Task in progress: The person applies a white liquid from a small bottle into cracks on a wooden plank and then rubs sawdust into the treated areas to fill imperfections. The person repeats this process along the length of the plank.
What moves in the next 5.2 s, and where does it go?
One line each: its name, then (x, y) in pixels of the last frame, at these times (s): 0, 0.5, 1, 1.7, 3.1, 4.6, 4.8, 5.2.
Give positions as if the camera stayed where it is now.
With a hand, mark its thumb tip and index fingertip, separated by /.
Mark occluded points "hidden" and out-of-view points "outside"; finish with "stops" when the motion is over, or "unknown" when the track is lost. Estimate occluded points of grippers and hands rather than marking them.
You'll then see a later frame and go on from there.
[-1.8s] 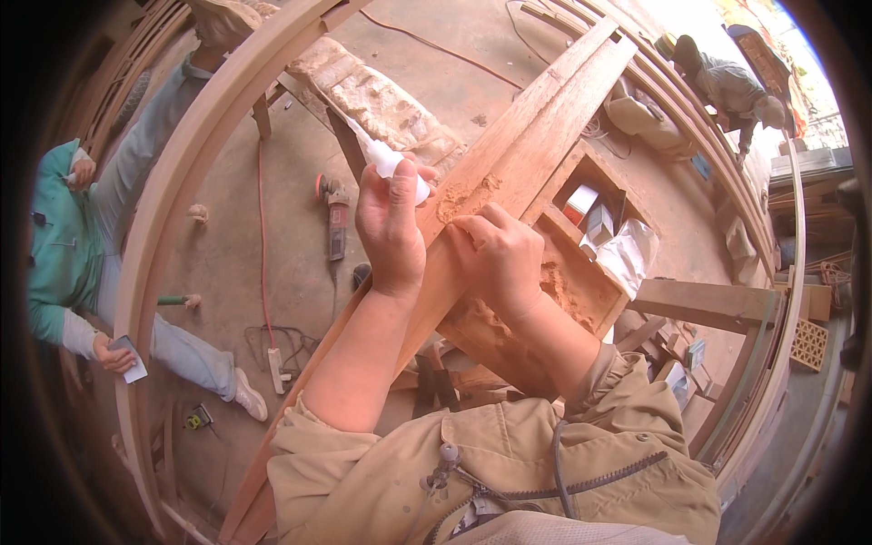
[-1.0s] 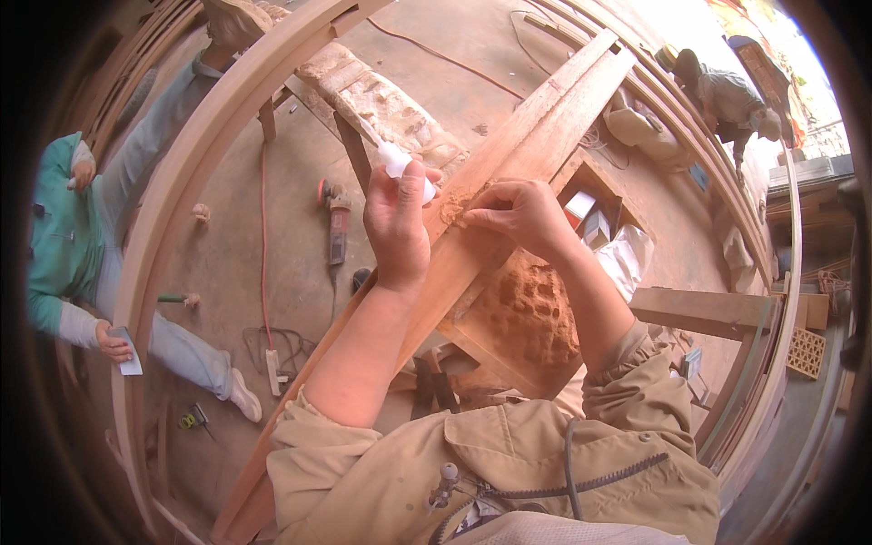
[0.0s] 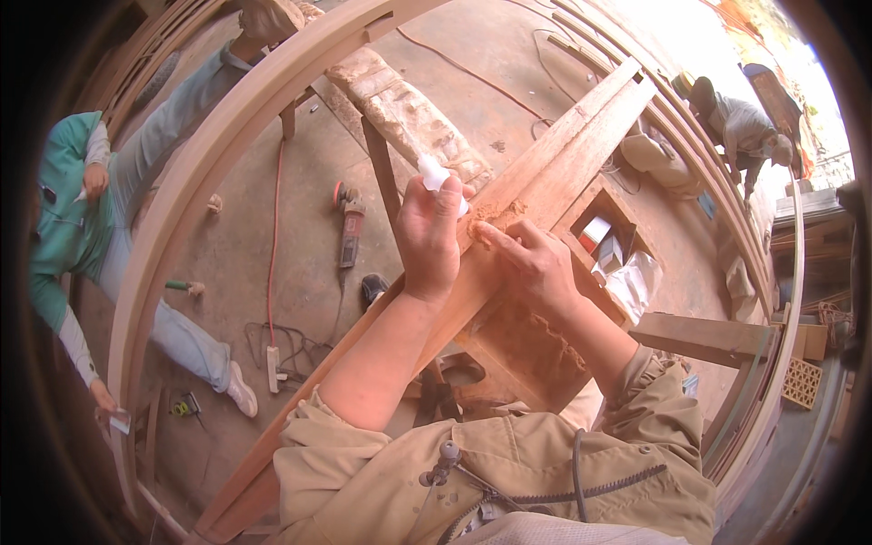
small white glue bottle: (439, 180) (436, 181) (443, 179) (473, 164) (466, 159) (390, 166) (382, 177) (376, 178)
small clump of sawdust: (488, 225) (484, 228) (485, 223) hidden (500, 203) (471, 213) (476, 220) (476, 220)
left hand: (446, 180)/(454, 177) (448, 182)/(454, 181) (452, 176)/(460, 174) (486, 174)/(477, 171) (482, 162)/(484, 154) (405, 162)/(404, 154) (392, 167)/(395, 161) (384, 169)/(387, 166)
right hand: (506, 254)/(481, 225) (505, 258)/(479, 230) (497, 227)/(505, 227) (541, 196)/(539, 207) (513, 192)/(512, 210) (491, 197)/(504, 223) (486, 211)/(506, 231) (483, 215)/(505, 228)

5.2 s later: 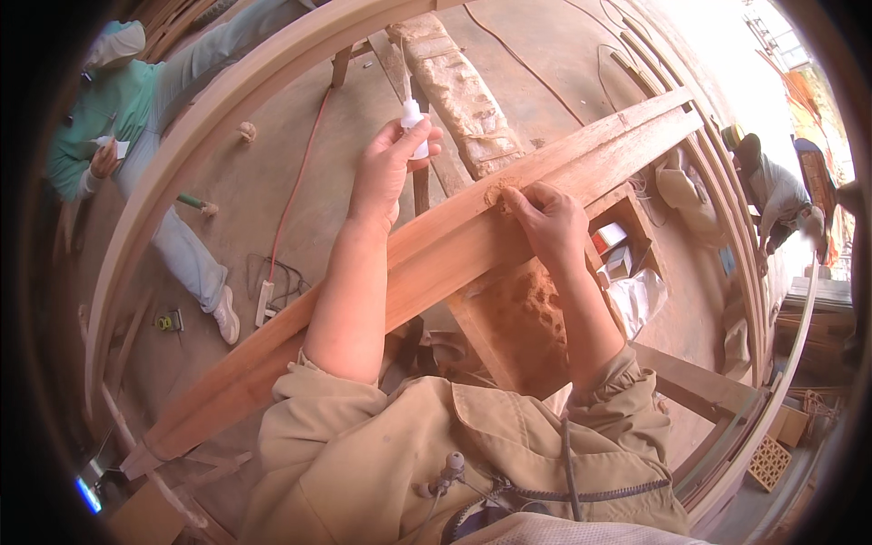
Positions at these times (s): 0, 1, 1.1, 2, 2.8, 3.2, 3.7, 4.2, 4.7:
right hand: (507, 190)/(525, 210) (508, 203)/(511, 181) (513, 206)/(515, 187) (551, 284)/(555, 276) (507, 202)/(515, 188) (504, 198)/(511, 180) (501, 207)/(496, 193) (509, 209)/(501, 189) (506, 200)/(509, 170)

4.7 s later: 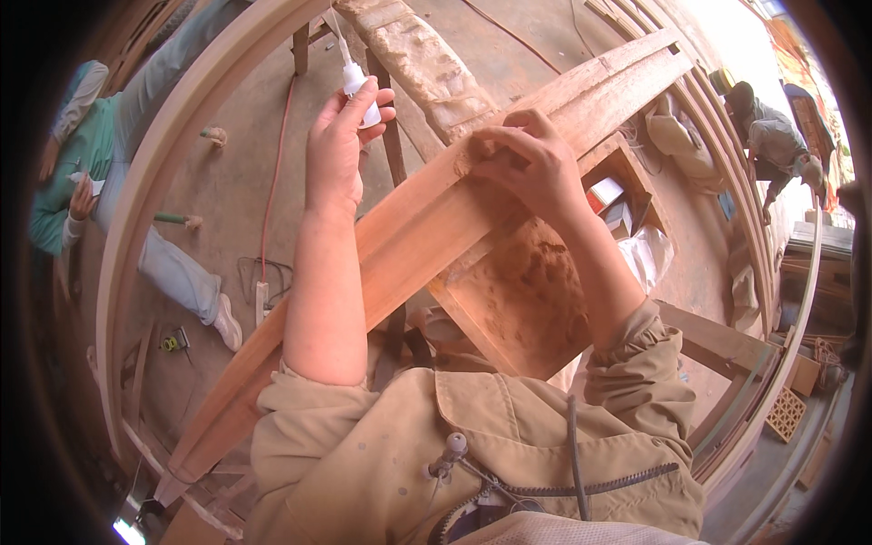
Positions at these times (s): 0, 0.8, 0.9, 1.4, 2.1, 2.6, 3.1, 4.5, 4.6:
small white glue bottle: (360, 94) (384, 90) (375, 88) (376, 87) (375, 91) (377, 89) (376, 89) (359, 98) (360, 98)
left hand: (370, 83)/(373, 87) (395, 84)/(402, 88) (383, 86)/(394, 90) (384, 81)/(395, 86) (382, 81)/(391, 87) (386, 80)/(397, 87) (386, 79)/(395, 87) (372, 86)/(376, 86) (371, 86)/(374, 86)

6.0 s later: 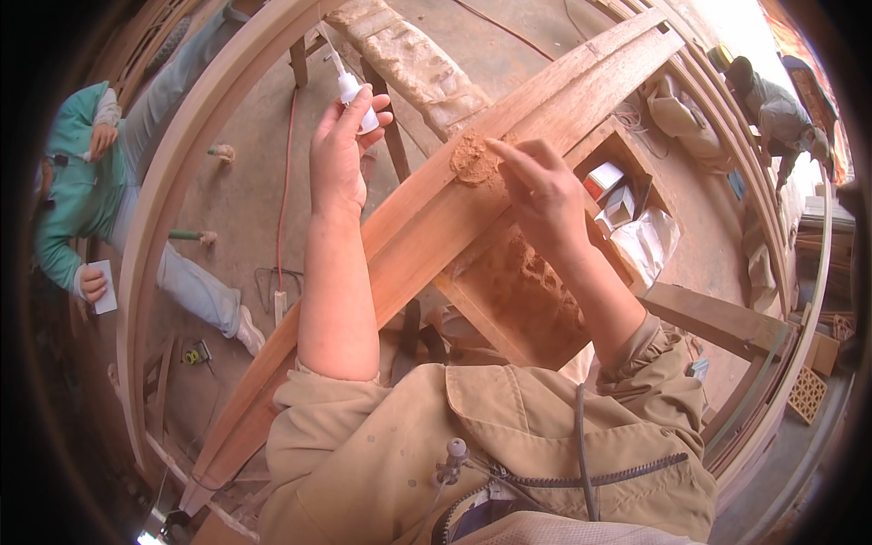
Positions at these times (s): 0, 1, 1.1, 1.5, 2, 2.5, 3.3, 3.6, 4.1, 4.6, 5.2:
small white glue bottle: (356, 102) (356, 102) (356, 101) (357, 103) (354, 104) (356, 102) (346, 105) (354, 98) (351, 99) (345, 112) (518, 164)
small clump of sawdust: (473, 159) (465, 159) (465, 156) (463, 155) (460, 155) (464, 152) (446, 159) (454, 153) (450, 157) (454, 164) (454, 164)
left hand: (364, 88)/(369, 90) (365, 91)/(368, 88) (365, 90)/(369, 87) (366, 88)/(372, 91) (363, 91)/(367, 89) (368, 91)/(374, 92) (357, 104)/(368, 104) (363, 96)/(372, 98) (359, 93)/(367, 94) (352, 97)/(363, 98) (440, 150)/(454, 124)
right hand: (504, 172)/(493, 149) (481, 152)/(499, 157) (481, 149)/(503, 154) (475, 150)/(503, 161) (471, 159)/(501, 168) (474, 160)/(498, 162) (464, 163)/(493, 169) (470, 154)/(501, 161) (470, 147)/(483, 153) (530, 183)/(521, 180) (542, 153)/(503, 166)

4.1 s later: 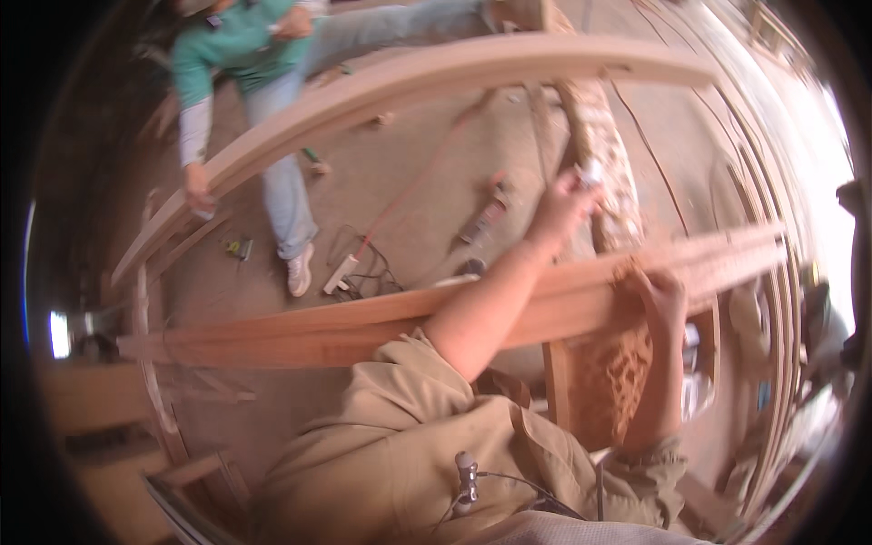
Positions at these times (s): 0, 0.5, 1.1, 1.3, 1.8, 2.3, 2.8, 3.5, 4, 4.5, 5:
small white glue bottle: (589, 180) (589, 190) (666, 305) (681, 346) (670, 349) (668, 348) (672, 349) (675, 348) (670, 350) stops
left hand: (599, 183)/(598, 184) (603, 187)/(600, 189) (640, 268)/(649, 255) (595, 200)/(597, 199) (604, 232)/(602, 240) (607, 244)/(603, 253) stops
right hand: (633, 270)/(634, 279) (654, 320)/(648, 313) (683, 308)/(655, 300) (676, 334)/(669, 341) (659, 335)/(663, 354) (657, 336)/(662, 353) (660, 336)/(663, 355) (665, 334)/(666, 351) (659, 336)/(664, 356) stops

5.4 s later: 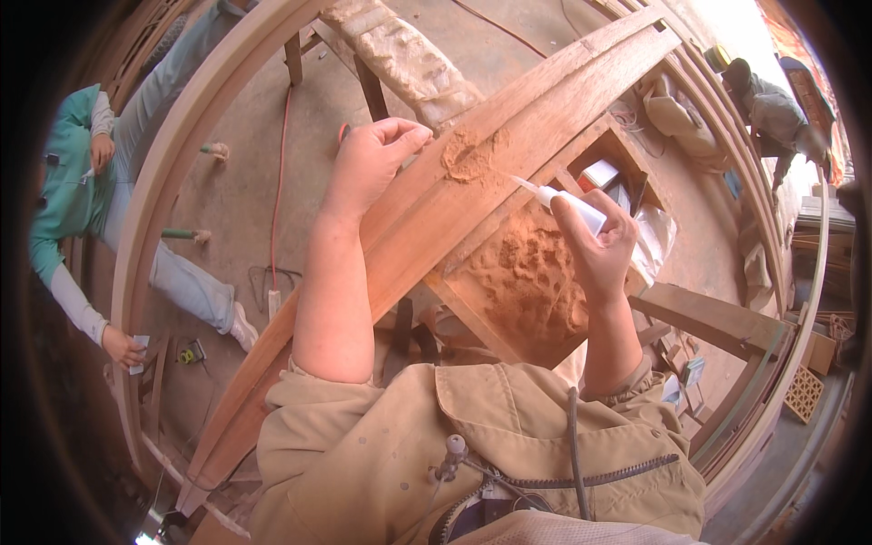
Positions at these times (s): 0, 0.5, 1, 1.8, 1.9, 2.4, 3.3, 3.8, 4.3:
small white glue bottle: (574, 210) (442, 151) (365, 100) (367, 102) (368, 102) (376, 102) (405, 100) (378, 99) (375, 106)
small clump of sawdust: (469, 157) (471, 155) (473, 154) (466, 146) (467, 145) (469, 148) (489, 138) (470, 143) (465, 149)
left hand: (423, 131)/(428, 136) (445, 146)/(466, 132) (359, 85)/(378, 75) (366, 85)/(383, 77) (368, 83)/(383, 76) (377, 87)/(390, 80) (403, 80)/(412, 75) (386, 85)/(398, 78) (377, 89)/(389, 83)
right hand: (556, 199)/(567, 220) (460, 150)/(427, 171) (513, 157)/(512, 131) (471, 164)/(478, 158) (475, 161)/(481, 157) (474, 159)/(495, 156) (508, 169)/(504, 147) (479, 156)/(485, 153) (481, 157)/(489, 154)

